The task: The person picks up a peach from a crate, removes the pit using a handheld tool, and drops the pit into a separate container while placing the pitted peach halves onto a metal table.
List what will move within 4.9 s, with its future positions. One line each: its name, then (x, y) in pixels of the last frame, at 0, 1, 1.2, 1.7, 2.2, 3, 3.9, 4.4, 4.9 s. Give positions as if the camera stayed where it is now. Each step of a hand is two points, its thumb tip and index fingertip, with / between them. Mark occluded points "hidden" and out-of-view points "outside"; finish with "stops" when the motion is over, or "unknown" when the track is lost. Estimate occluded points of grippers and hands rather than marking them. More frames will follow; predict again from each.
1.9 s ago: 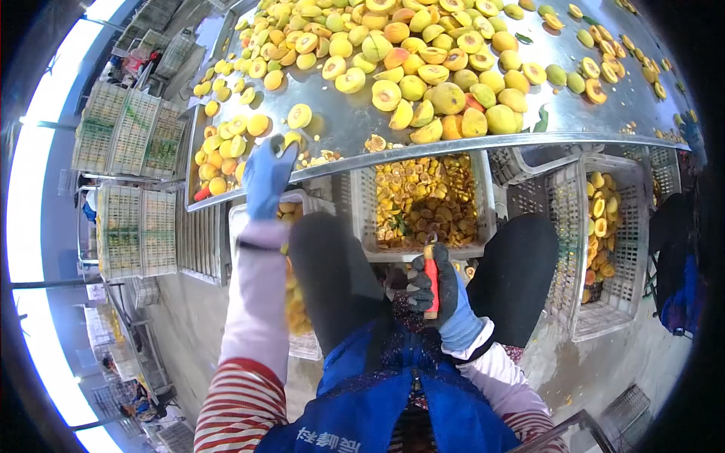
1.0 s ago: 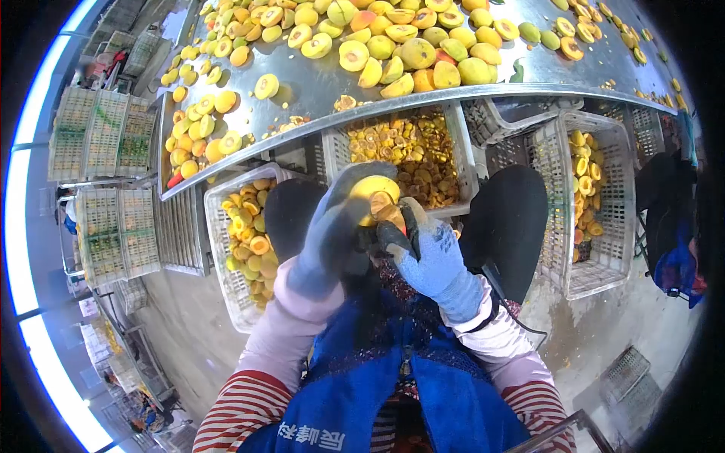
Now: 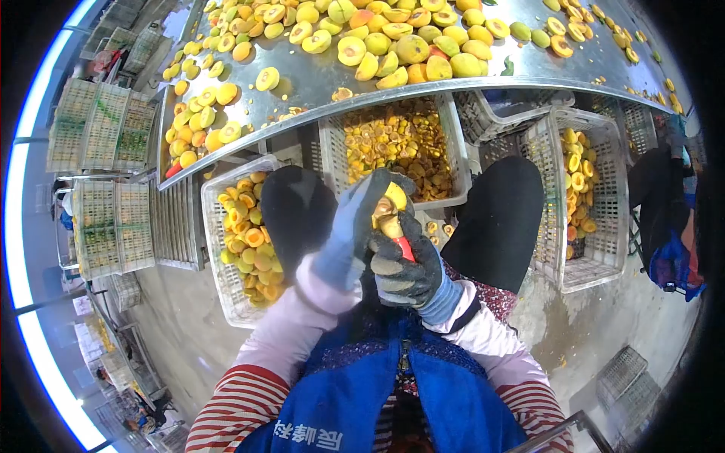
red-handled pitting tool: (400, 240) (400, 195) (398, 181) (403, 177) (391, 206) (394, 213) (394, 238) (392, 220) (394, 250)
yellow peach half: (267, 78) (280, 72) (332, 97) (371, 172) (375, 190) (380, 197) (391, 185) (389, 190) (387, 195)
left hand: (381, 179)/(399, 183) (291, 74)/(279, 69) (342, 99)/(331, 82) (366, 162)/(368, 152) (382, 190)/(384, 166) (381, 184)/(389, 174) (379, 185)/(387, 158) (383, 189)/(391, 171) (390, 194)/(397, 181)
right hand: (405, 216)/(395, 251) (408, 170)/(386, 192) (410, 153)/(386, 176) (377, 194)/(388, 166) (384, 231)/(402, 192) (392, 231)/(388, 210) (398, 232)/(383, 218) (381, 240)/(373, 220) (399, 220)/(380, 239)

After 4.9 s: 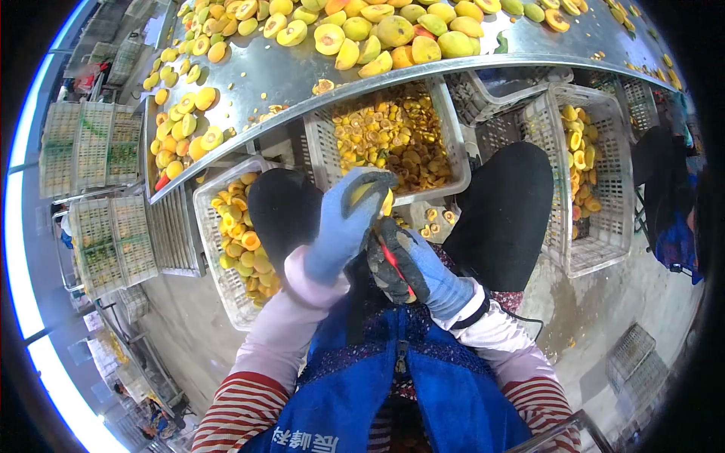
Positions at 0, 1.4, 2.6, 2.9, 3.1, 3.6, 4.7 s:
red-handled pitting tool: (389, 256) (401, 216) (389, 167) (412, 166) (413, 177) (402, 199) (390, 256)
yellow peach half: (375, 198) (238, 223) hidden hidden hidden hidden hidden
yellow peach half: hidden hidden (319, 76) (338, 72) (392, 135) (353, 178) (369, 196)
left hand: (379, 197)/(386, 181) (230, 207)/(234, 193) (319, 92)/(308, 67) (338, 97)/(331, 63) (367, 167)/(376, 125) (388, 210)/(357, 143) (389, 190)/(388, 172)
right hand: (391, 223)/(372, 245) (408, 191)/(386, 216) (396, 144)/(370, 166) (419, 141)/(394, 157) (420, 138)/(395, 147) (387, 222)/(400, 178) (386, 245)/(378, 224)

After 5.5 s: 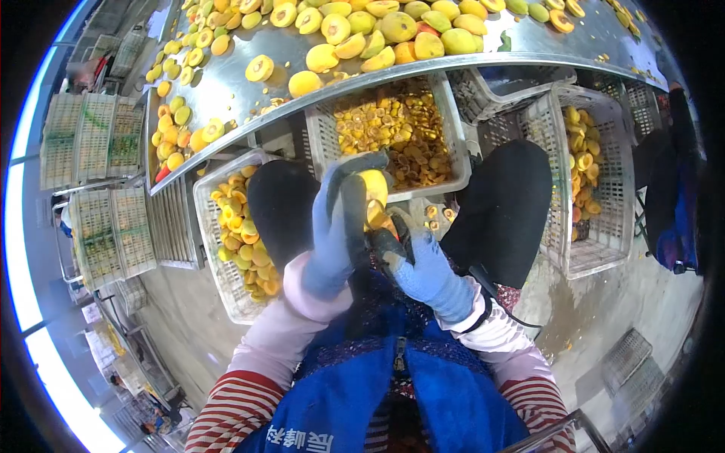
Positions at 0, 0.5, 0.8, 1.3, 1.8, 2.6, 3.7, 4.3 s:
red-handled pitting tool: (386, 226) (422, 202) (395, 229) (389, 229) (390, 252) (387, 247) (390, 161) (392, 176)
yellow peach half: (373, 195) (387, 216) (372, 206) (373, 202) (373, 188) (331, 197) hidden hidden
yellow peach half: (322, 58) (322, 58) (322, 58) (322, 58) (322, 58) (322, 58) (341, 128) (338, 173)
left hand: (367, 186)/(376, 163) (381, 196)/(384, 162) (355, 181)/(375, 170) (381, 198)/(384, 180) (397, 192)/(401, 171) (324, 174)/(342, 173) (359, 138)/(343, 86) (347, 170)/(342, 148)
right hand: (383, 256)/(398, 206) (395, 215)/(405, 178) (394, 251)/(405, 206) (384, 258)/(396, 213) (395, 234)/(376, 234) (399, 210)/(363, 238) (397, 131)/(373, 153) (366, 208)/(381, 161)

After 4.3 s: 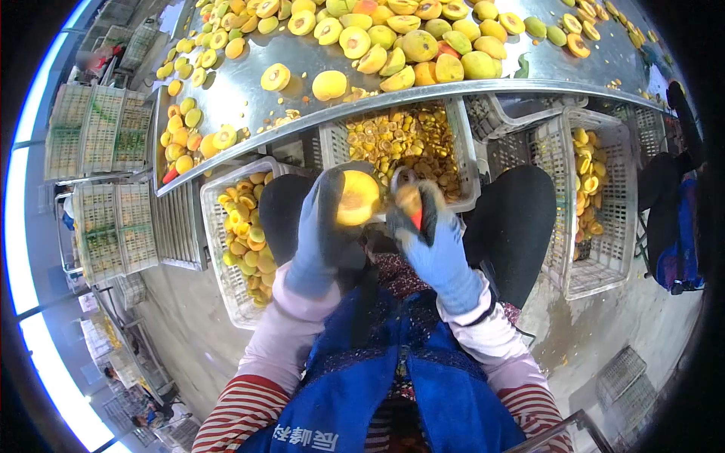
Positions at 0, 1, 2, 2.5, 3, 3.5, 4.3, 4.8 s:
red-handled pitting tool: (411, 206) hidden hidden (400, 243) (399, 241) (405, 271) (401, 248) (406, 243)
yellow peach half: (356, 197) (389, 217) (385, 229) (382, 236) (385, 231) (394, 220) (383, 233) (393, 225)
left hand: (369, 199)/(363, 175) (386, 206)/(386, 192) (385, 240)/(377, 220) (390, 235)/(394, 206) (394, 229)/(401, 199) (405, 221)/(409, 191) (374, 233)/(382, 201) (395, 223)/(406, 199)
right hand: (384, 236)/(401, 190) (382, 247)/(384, 232) (390, 237)/(388, 220) (391, 265)/(391, 236) (396, 264)/(391, 231) (407, 262)/(395, 244) (387, 276)/(400, 235) (398, 264)/(396, 233)

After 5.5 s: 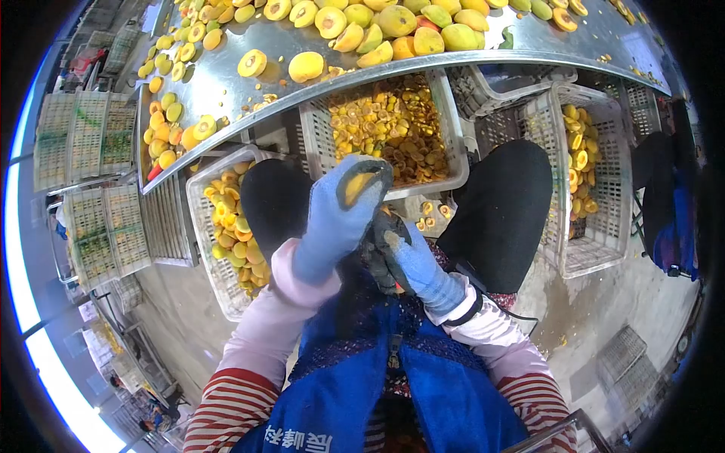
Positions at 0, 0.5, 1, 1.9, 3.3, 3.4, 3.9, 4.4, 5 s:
red-handled pitting tool: (387, 243) (386, 255) (397, 252) (379, 252) (388, 188) (389, 185) (368, 173) (371, 211) (376, 259)
yellow peach half: (306, 67) (306, 67) (306, 67) (306, 67) (311, 57) (314, 51) (334, 157) (342, 185) (359, 194)
left hand: (382, 186)/(380, 167) (392, 197)/(393, 178) (398, 196)/(404, 174) (382, 201)/(387, 184) (312, 61)/(303, 35) (321, 55)/(313, 33) (309, 132)/(338, 134) (345, 181)/(347, 158) (364, 194)/(373, 171)
right hand: (379, 232)/(369, 217) (386, 239)/(368, 235) (399, 231)/(377, 228) (385, 217)/(366, 259) (395, 161)/(372, 181) (397, 156)/(372, 177) (362, 187)/(369, 160) (361, 238)/(367, 198) (378, 236)/(360, 244)

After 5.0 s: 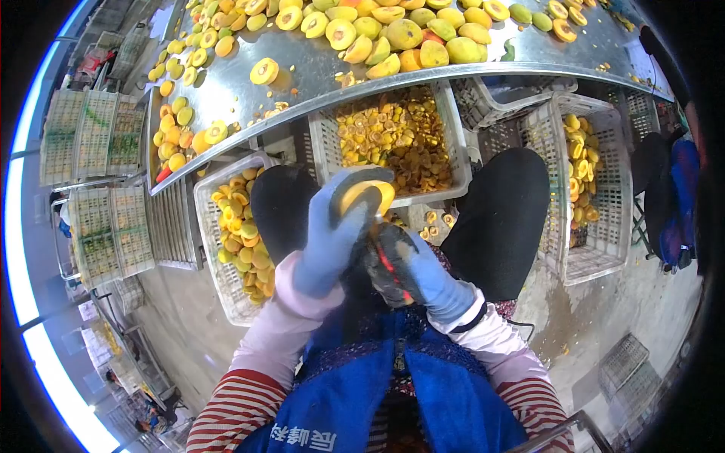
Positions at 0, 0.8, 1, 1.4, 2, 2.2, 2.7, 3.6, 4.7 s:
red-handled pitting tool: (384, 259) (441, 164) outside outside outside outside (390, 203) (393, 246) (389, 265)
yellow peach half: (368, 198) (205, 210) hidden hidden hidden hidden hidden hidden hidden
yellow peach half: hidden hidden hidden hidden hidden (230, 55) (345, 171) (372, 234) (373, 215)
heap of peach halves: (383, 20) (383, 20) (383, 20) (377, 15) (318, 53) stops
left hand: (375, 197)/(382, 176) (205, 221)/(197, 211) (204, 97)/(196, 89) outside (271, 40)/(266, 31) (240, 51)/(238, 45) (325, 161)/(334, 141) (378, 225)/(379, 209) (387, 216)/(388, 196)
right hand: (386, 237)/(368, 246) (446, 131)/(428, 141) outside outside (340, 0)/outside (344, 10)/outside (373, 206)/(369, 184) (392, 272)/(399, 227) (397, 234)/(384, 278)

